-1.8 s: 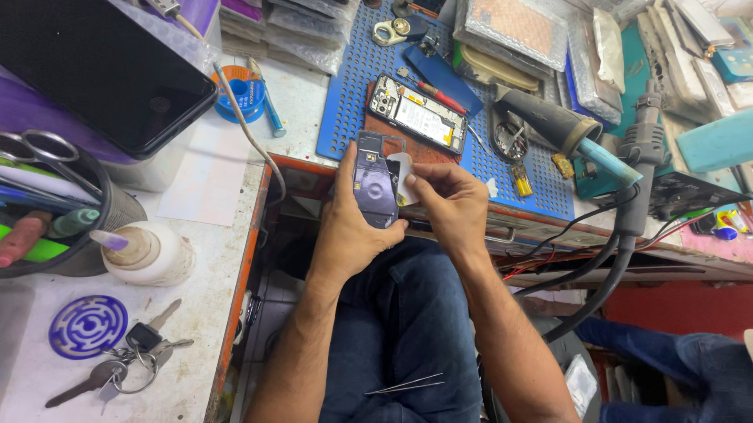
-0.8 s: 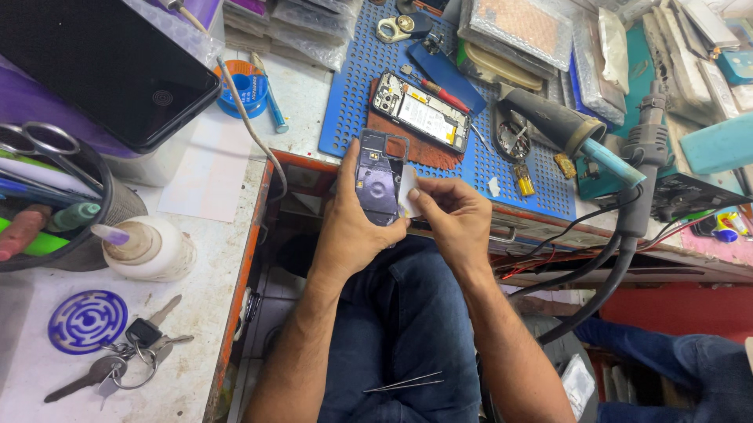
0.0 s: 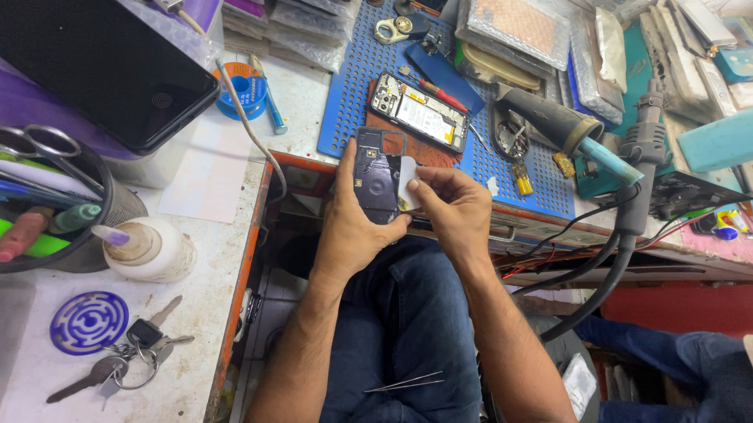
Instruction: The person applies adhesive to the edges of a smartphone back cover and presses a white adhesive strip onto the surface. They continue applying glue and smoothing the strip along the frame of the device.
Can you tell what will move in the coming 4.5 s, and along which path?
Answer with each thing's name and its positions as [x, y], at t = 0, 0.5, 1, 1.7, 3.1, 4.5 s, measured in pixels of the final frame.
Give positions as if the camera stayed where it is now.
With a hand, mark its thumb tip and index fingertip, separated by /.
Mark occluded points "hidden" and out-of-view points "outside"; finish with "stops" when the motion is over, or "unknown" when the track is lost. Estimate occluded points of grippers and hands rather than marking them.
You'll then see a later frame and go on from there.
black phone back cover: [379, 177] [379, 174] [369, 168] [368, 231] [365, 234] [360, 229]
thin white card with yellow mark: [407, 183] [410, 171] [402, 171] [404, 215] [398, 217] [393, 213]
white squeeze bottle with purple nozzle: [149, 249] [149, 249] [149, 249] [484, 180] [479, 176] [433, 189]
left hand: [408, 218]/[346, 138] [413, 215]/[343, 135] [406, 210]/[330, 134] [318, 226]/[379, 196] [315, 225]/[371, 211] [314, 224]/[372, 208]
right hand: [414, 184]/[418, 173] [400, 202]/[414, 167] [124, 299]/[133, 201] [466, 207]/[490, 155] [488, 188]/[462, 164] [406, 229]/[430, 162]

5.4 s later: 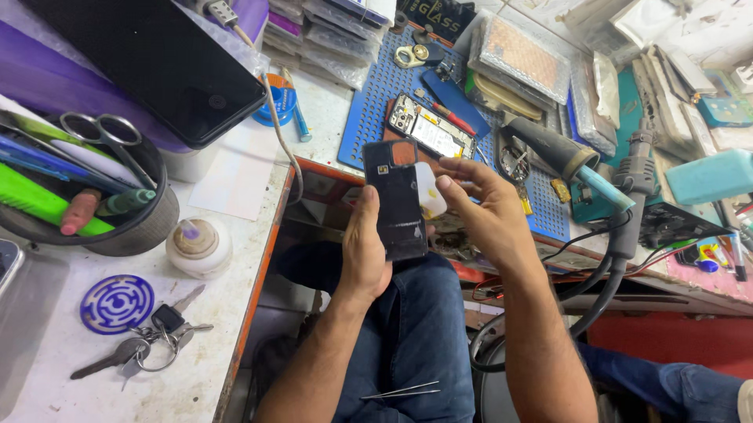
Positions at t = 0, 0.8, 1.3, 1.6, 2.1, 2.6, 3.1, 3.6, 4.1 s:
black phone back cover: [395, 201] [402, 185] [403, 183] stops
thin white card with yellow mark: [428, 192] [429, 172] [425, 171] [427, 173] [426, 174] [425, 180] [425, 177] [425, 178] [426, 186]
left hand: [365, 190]/[402, 183] [425, 258]/[383, 145] [420, 244]/[383, 130] [423, 242]/[377, 122] [421, 234]/[383, 123] stops
right hand: [440, 179]/[438, 161] [442, 175]/[436, 168] [435, 174]/[431, 172] [434, 175]/[433, 175] [433, 176]/[433, 176] [432, 179]/[434, 179] [433, 179]/[436, 179] [433, 181]/[435, 181] [436, 189]/[438, 188]

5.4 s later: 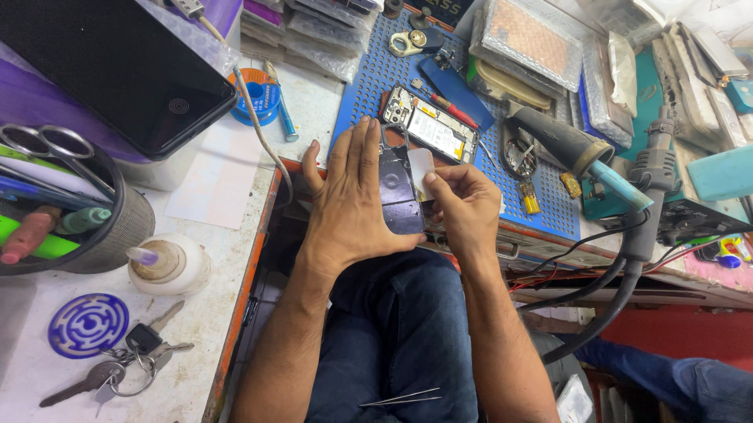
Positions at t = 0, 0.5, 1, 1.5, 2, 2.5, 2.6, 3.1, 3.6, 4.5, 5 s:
thin white card with yellow mark: [421, 174] [419, 177] [419, 177] [418, 176] [419, 176] [418, 178] [418, 180] [417, 178] [419, 170] [416, 163] [405, 153]
right hand: [430, 176]/[434, 176] [430, 180]/[434, 180] [430, 182]/[434, 182] [428, 180]/[431, 182] [428, 180]/[432, 182] [427, 181]/[430, 182] [426, 183]/[430, 184] [426, 181]/[429, 182] [432, 174]/[432, 170] [428, 166]/[429, 161] [415, 162]/[416, 158]

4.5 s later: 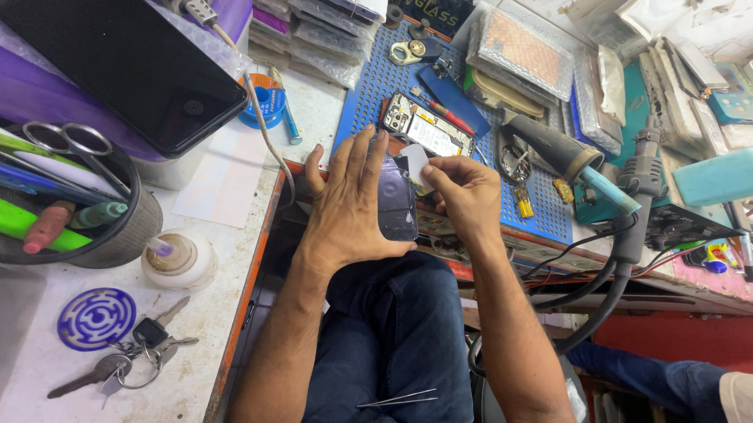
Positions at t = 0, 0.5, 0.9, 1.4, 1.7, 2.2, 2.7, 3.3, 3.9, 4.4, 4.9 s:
thin white card with yellow mark: [416, 167] [406, 158] [403, 152] [402, 152] [401, 156] [400, 153] stops
right hand: [428, 170]/[429, 166] [416, 166]/[417, 162] [413, 162]/[413, 157] [410, 159]/[412, 157] [412, 165]/[412, 161] [410, 162]/[410, 159] [410, 160]/[410, 157] stops

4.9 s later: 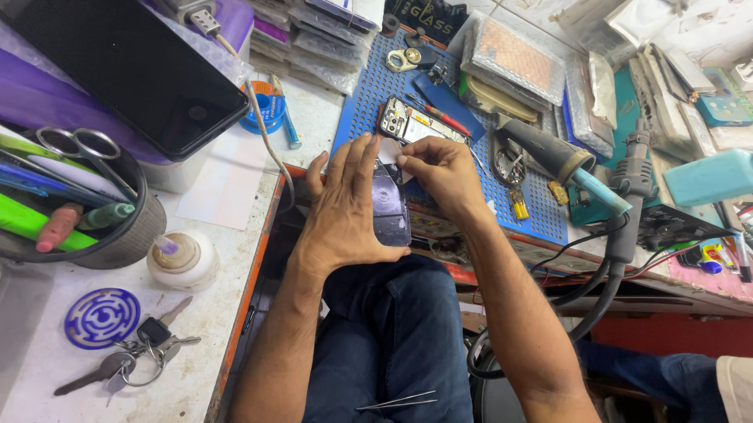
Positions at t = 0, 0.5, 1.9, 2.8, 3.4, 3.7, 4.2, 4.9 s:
white squeeze bottle with purple nozzle: [181, 258] [181, 258] [181, 258] [212, 266] [485, 127] [479, 124] [480, 129] [483, 130]
left hand: [406, 254]/[374, 138] [406, 255]/[371, 140] [408, 251]/[364, 137] stops
right hand: [401, 160]/[400, 158] [407, 168]/[404, 163] [432, 143]/[427, 127] [186, 315]/[196, 226] [486, 145]/[479, 114] [486, 142]/[466, 116] [485, 139]/[465, 121] [482, 145]/[477, 118]

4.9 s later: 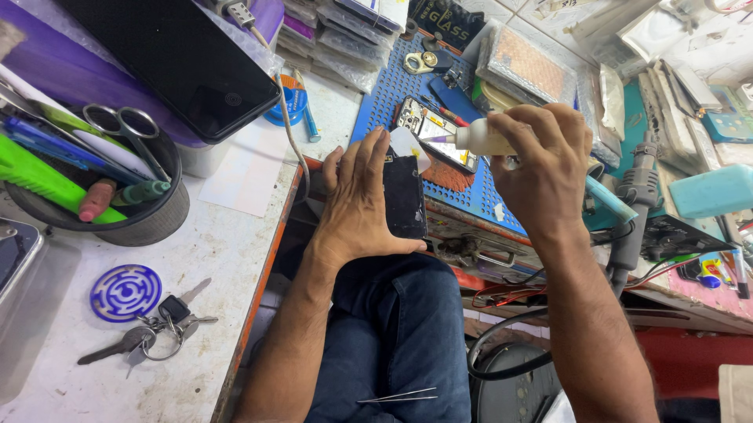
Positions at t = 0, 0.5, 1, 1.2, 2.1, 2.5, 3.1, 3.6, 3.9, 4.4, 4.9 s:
black phone back cover: [401, 188] [405, 179] [403, 191] [409, 212] [404, 212] stops
thin white card with yellow mark: [409, 147] [411, 146] [412, 150] [421, 169] [437, 186] [423, 188] stops
white squeeze bottle with purple nozzle: [499, 136] [315, 206] [216, 246] stops
left hand: [420, 251]/[379, 136] [421, 247]/[380, 133] [416, 244]/[385, 133] [420, 276]/[396, 156] [419, 256]/[372, 182] [418, 251]/[375, 182] stops
right hand: [497, 151]/[494, 124] [302, 252]/[321, 180] [303, 257]/[330, 193] [467, 187]/[462, 173] [441, 210]/[448, 186] [436, 205]/[439, 194] [434, 208]/[438, 190] [429, 204]/[433, 201] stops

